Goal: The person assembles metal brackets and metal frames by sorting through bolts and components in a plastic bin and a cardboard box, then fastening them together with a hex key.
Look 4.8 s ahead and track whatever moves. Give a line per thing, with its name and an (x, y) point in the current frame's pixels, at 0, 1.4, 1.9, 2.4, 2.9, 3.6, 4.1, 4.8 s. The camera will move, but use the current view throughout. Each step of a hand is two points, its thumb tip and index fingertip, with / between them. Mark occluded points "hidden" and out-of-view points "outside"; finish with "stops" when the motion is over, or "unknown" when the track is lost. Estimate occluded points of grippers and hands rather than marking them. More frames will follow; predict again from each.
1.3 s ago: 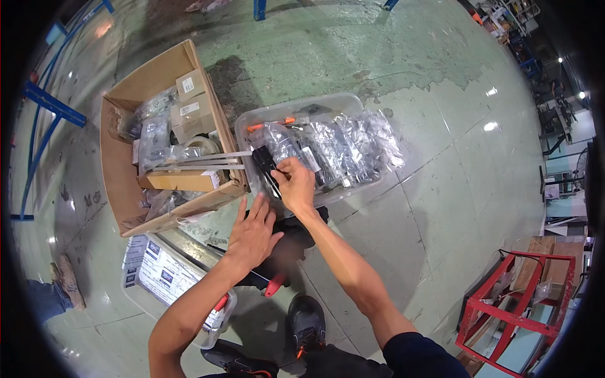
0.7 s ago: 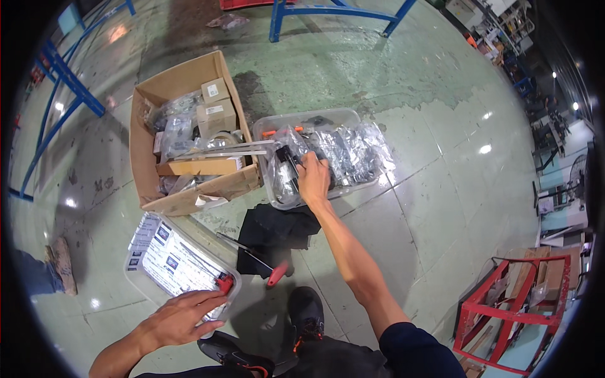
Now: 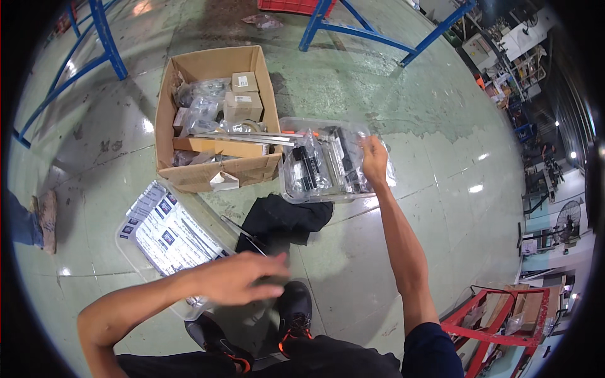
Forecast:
clear plastic parts bag with label: (378, 161) (120, 237) (134, 236) (155, 258) (165, 251) (178, 251) (153, 258) (160, 231)
left hand: (279, 295)/(289, 271) (139, 270)/(137, 240) (153, 257)/(149, 246) (181, 274)/(168, 245) (189, 264)/(168, 243) (188, 278)/(179, 247) (152, 261)/(165, 238) (159, 250)/(158, 242)
right hand: (361, 140)/(362, 140) (139, 228)/(144, 233) (146, 229)/(156, 232) (147, 255)/(156, 265) (148, 237)/(164, 245) (161, 224)/(171, 224) (165, 225)/(170, 218) (178, 215)/(166, 224)

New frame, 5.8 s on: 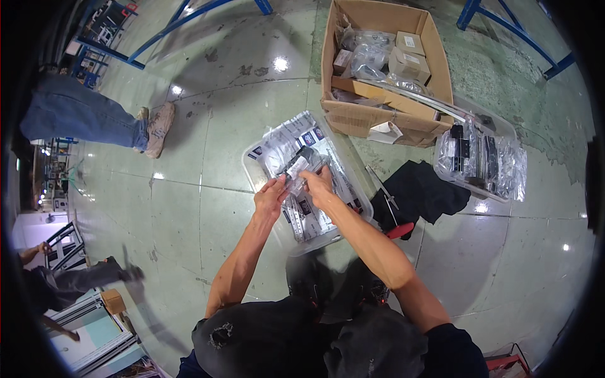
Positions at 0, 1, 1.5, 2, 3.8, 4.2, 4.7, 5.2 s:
clear plastic parts bag with label: (296, 163) (294, 164) (289, 151) (275, 159) (265, 211) (243, 221) (231, 224) (221, 222)
thin black rod: hidden hidden hidden hidden (386, 145) (261, 148) (253, 131) (247, 117)
bunch of black plastic blocks: (307, 156) (317, 148) (307, 145) stops
left hand: (282, 175)/(281, 175) (293, 180)/(295, 188) (282, 165)/(279, 171) (249, 177)/(256, 179) (259, 231)/(261, 228) (239, 242)/(237, 231) (231, 250)/(232, 245) (227, 229)/(238, 223)
right hand: (300, 170)/(309, 168) (310, 152)/(320, 152) (295, 169)/(302, 162) (286, 177)/(285, 179) (378, 155)/(379, 155) (260, 142)/(263, 143) (246, 136)/(249, 129) (219, 127)/(227, 137)

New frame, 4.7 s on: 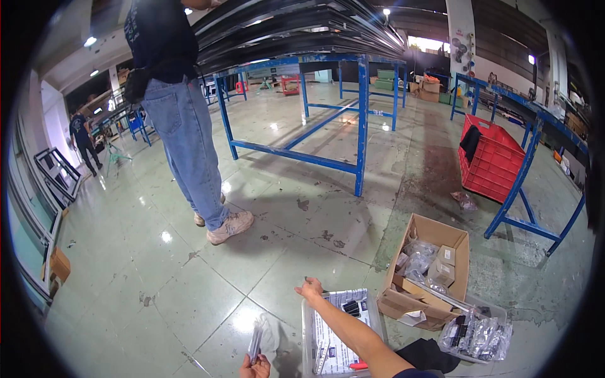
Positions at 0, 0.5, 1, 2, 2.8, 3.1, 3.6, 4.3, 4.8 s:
clear plastic parts bag with label: (263, 337) (263, 332) (340, 341) (318, 364) (289, 328) (297, 288) (349, 283) (326, 267) (343, 251)
thin black rod: (306, 281) (322, 271) stops
left hand: (248, 355)/(253, 351) (263, 339)/(277, 340) (340, 358)/(342, 353) outside/(339, 372) (299, 319)/(308, 329) (314, 288)/(317, 311) (360, 283)/(368, 288) (359, 257)/(364, 272) (368, 263)/(364, 281)
right hand: (304, 283)/(307, 278) (305, 269)/(300, 278) (358, 328)/(363, 337) (337, 354)/(328, 365) (347, 249)/(355, 224) (368, 102)/(368, 70) (353, 54)/(344, 23) (345, 92)/(355, 106) (386, 232)/(377, 240)

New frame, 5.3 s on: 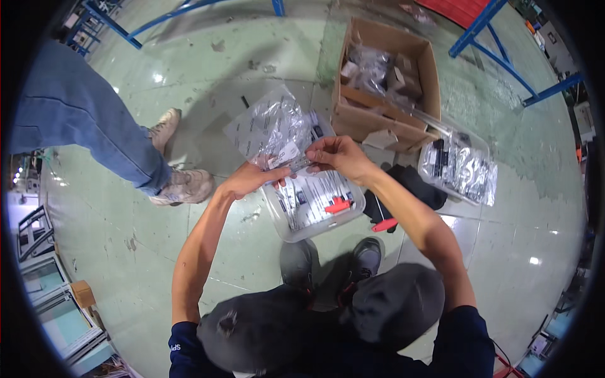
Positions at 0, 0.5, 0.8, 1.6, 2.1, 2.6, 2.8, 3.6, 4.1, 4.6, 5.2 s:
clear plastic parts bag with label: (274, 132) (300, 169) (298, 168) (301, 170) (299, 167) (290, 168) (292, 173) (297, 179) (295, 183) (281, 159) (274, 164)
bunch of silver metal strips: hidden (296, 184) (295, 184) (304, 190) (304, 190) (324, 195) (335, 197) (333, 206) (330, 208) (320, 199) (312, 195)
left hand: (288, 174)/(290, 171) (273, 178)/(285, 172) (268, 174)/(283, 166) (271, 173)/(290, 165) (274, 168)/(289, 159) (256, 165)/(272, 154) (259, 162)/(273, 157) (266, 167)/(277, 161) (269, 184)/(274, 166) (260, 172)/(257, 168) (248, 169)/(242, 155)
right hand: (311, 154)/(307, 155) (316, 184)/(315, 184) (316, 193)/(313, 190) (328, 200)/(326, 196) (328, 216)/(321, 209) (348, 209)/(345, 206) (355, 213)/(352, 210) (351, 217)/(348, 213) (348, 223)/(345, 220) (332, 218)/(328, 215) (318, 222)/(316, 218)

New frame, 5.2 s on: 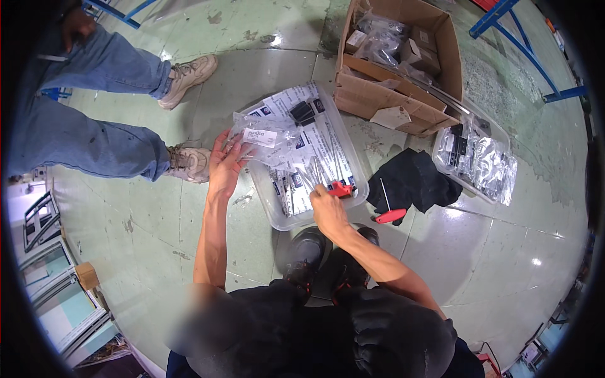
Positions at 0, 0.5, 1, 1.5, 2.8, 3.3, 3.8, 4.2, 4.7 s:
clear plastic parts bag with label: (267, 139) (262, 134) (280, 150) (283, 153) (290, 193) (317, 197) (377, 144) stops
left hand: (238, 145)/(232, 129) (242, 158)/(232, 128) (259, 170)/(252, 138) (255, 155)/(253, 142) (280, 190)/(287, 193) (309, 183)/(301, 169) (270, 172)/(267, 165) (297, 135)/(280, 121) (261, 143)/(254, 137)
right hand: (318, 205)/(316, 201) (312, 195)/(313, 190) (294, 178)/(297, 181) (303, 190)/(301, 185) (303, 188)/(306, 164) (349, 195)/(347, 180) (378, 170)/(381, 166) (333, 167)/(339, 163) (318, 180)/(327, 179)

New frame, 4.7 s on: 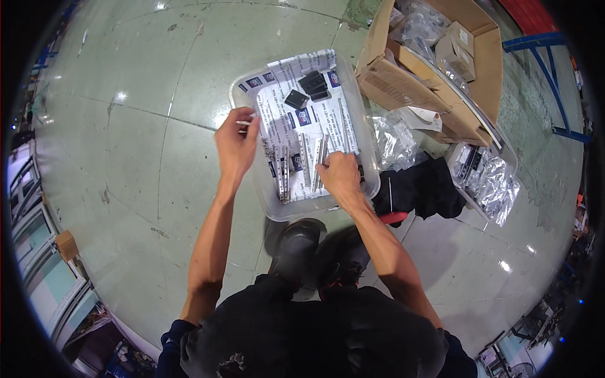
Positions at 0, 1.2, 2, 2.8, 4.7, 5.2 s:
perforated silver metal bracket: (284, 174) (283, 176) (278, 162) (281, 152) (263, 165) (275, 115)
left hand: (260, 119)/(252, 110) (271, 179)/(264, 183) (284, 167)/(281, 146) (260, 133)/(261, 123) (247, 143)/(246, 125) (266, 159)/(267, 140)
right hand: (319, 166)/(329, 166) (289, 187)/(295, 184) (297, 189)/(300, 179) (301, 182)/(303, 170) (288, 174)/(287, 170) (284, 138)/(285, 128)

